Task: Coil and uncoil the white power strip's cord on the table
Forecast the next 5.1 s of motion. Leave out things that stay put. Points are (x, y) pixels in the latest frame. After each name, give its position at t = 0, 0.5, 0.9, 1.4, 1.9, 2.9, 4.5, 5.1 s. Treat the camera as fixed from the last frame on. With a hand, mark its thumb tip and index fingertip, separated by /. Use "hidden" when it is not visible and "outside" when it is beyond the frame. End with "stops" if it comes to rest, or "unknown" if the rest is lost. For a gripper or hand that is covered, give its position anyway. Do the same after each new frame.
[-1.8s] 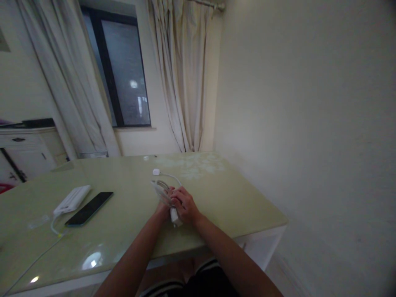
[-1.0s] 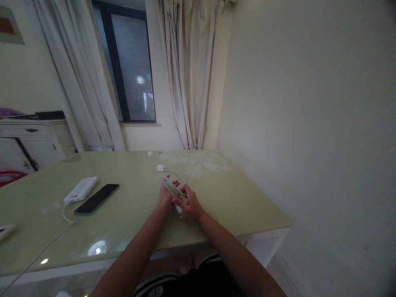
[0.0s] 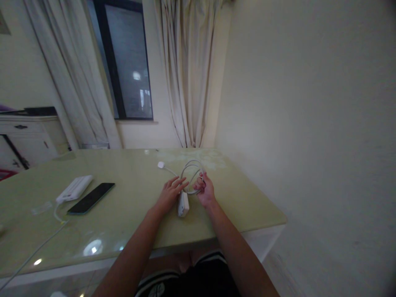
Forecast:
white power strip with cord: (184, 203) (195, 202) (180, 175) (177, 164) (183, 174) (188, 184) hidden (215, 173)
left hand: (178, 193)/(187, 185) (189, 204)/(191, 198) (189, 182)/(186, 192) (177, 153)/(176, 154) (184, 164)/(186, 173) (185, 172)/(185, 177) (185, 177)/(183, 175) (186, 178)/(184, 179)
right hand: (204, 171)/(201, 176) (201, 172)/(196, 177) (189, 181)/(190, 182) (181, 185)/(178, 184) (187, 181)/(183, 189) (192, 158)/(188, 162) unknown

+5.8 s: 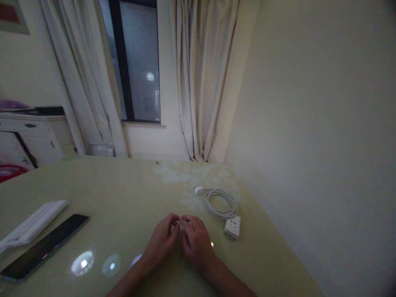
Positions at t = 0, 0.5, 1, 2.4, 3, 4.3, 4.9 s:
white power strip with cord: (226, 214) (226, 214) (226, 214) (225, 215) (218, 225) (182, 243) (183, 243)
left hand: (180, 224)/(181, 223) (183, 222)/(186, 216) (182, 223)/(185, 215) (176, 226)/(181, 225) (173, 224)/(178, 222) (182, 224)/(185, 223) (182, 225)/(184, 224)
right hand: (185, 234)/(177, 220) (189, 227)/(182, 216) (185, 228)/(181, 216) (226, 207)/(233, 208) (218, 208)/(219, 207) (194, 216)/(194, 220) (193, 217)/(195, 220)

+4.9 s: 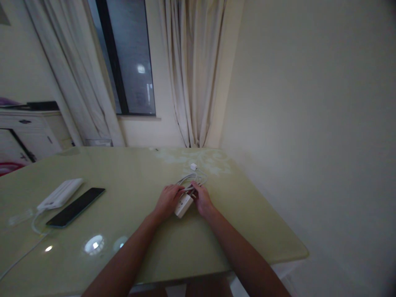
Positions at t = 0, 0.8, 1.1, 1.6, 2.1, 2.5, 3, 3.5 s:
white power strip with cord: (184, 202) (184, 202) (184, 202) (185, 202) (193, 202) (197, 202) (193, 197) (229, 155)
left hand: (183, 190)/(185, 191) (181, 189)/(184, 189) (174, 184)/(177, 185) (177, 186)/(179, 188) (176, 184)/(179, 184) (175, 183)/(177, 181) (176, 183)/(176, 174) (148, 173)/(152, 176)
right hand: (191, 182)/(193, 185) (187, 185)/(191, 183) (187, 185)/(191, 183) (190, 182)/(190, 183) (194, 178)/(193, 183) (193, 180)/(191, 183) (196, 206)/(203, 201) (218, 136)/(219, 142)

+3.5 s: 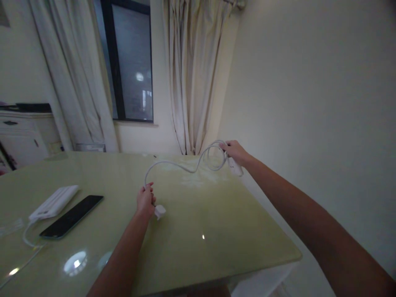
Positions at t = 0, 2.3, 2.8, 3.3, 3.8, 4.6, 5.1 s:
white power strip with cord: (230, 163) (248, 153) (224, 170) (236, 178) (218, 158) (202, 179) (199, 119)
left hand: (150, 180)/(153, 183) (144, 189)/(139, 190) unknown

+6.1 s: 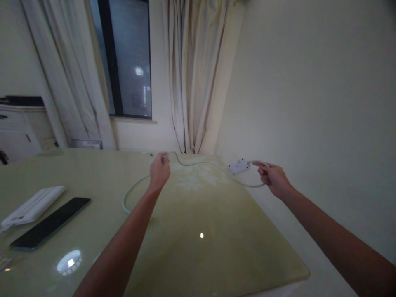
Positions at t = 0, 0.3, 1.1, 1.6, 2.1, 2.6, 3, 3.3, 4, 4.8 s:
white power strip with cord: (239, 167) (257, 158) (184, 182) (201, 175) (185, 187) (170, 194) (182, 157) (180, 178) (174, 192) (180, 184)
left hand: (167, 156)/(169, 154) (185, 163)/(189, 156) (140, 200)/(145, 195) (174, 154)/(175, 154) (148, 193)/(153, 191) (144, 215)/(144, 216) (137, 207)/(139, 209) (131, 206)/(132, 211) (146, 219)/(145, 220) (176, 204)/(179, 201)
right hand: (259, 164)/(255, 162) (256, 165)/(252, 162) (197, 192)/(195, 188) (212, 190)/(209, 185) (195, 195)/(191, 192) (175, 201)/(175, 209) (188, 163)/(183, 166) (186, 187)/(181, 190) (180, 201)/(177, 206) (185, 196)/(181, 200)

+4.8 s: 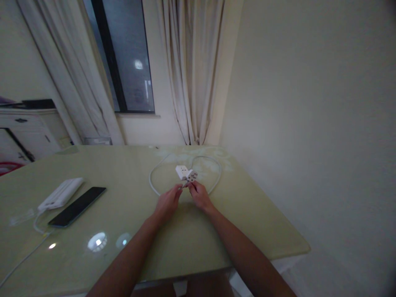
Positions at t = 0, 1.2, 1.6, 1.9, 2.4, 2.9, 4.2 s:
white power strip with cord: (183, 172) (174, 195) (167, 183) (168, 186) (175, 205) (170, 213) (151, 191)
left hand: (181, 190)/(183, 188) (184, 193)/(184, 188) (183, 187)/(187, 187) (192, 202)/(187, 185) (191, 202)/(184, 196) (188, 198)/(182, 198) (175, 184)/(174, 189)
right hand: (189, 183)/(185, 187) (197, 176)/(187, 188) (192, 180)/(189, 198) (189, 181)/(189, 198) (187, 183)/(190, 203) (186, 184)/(190, 194) (185, 190)/(181, 184)

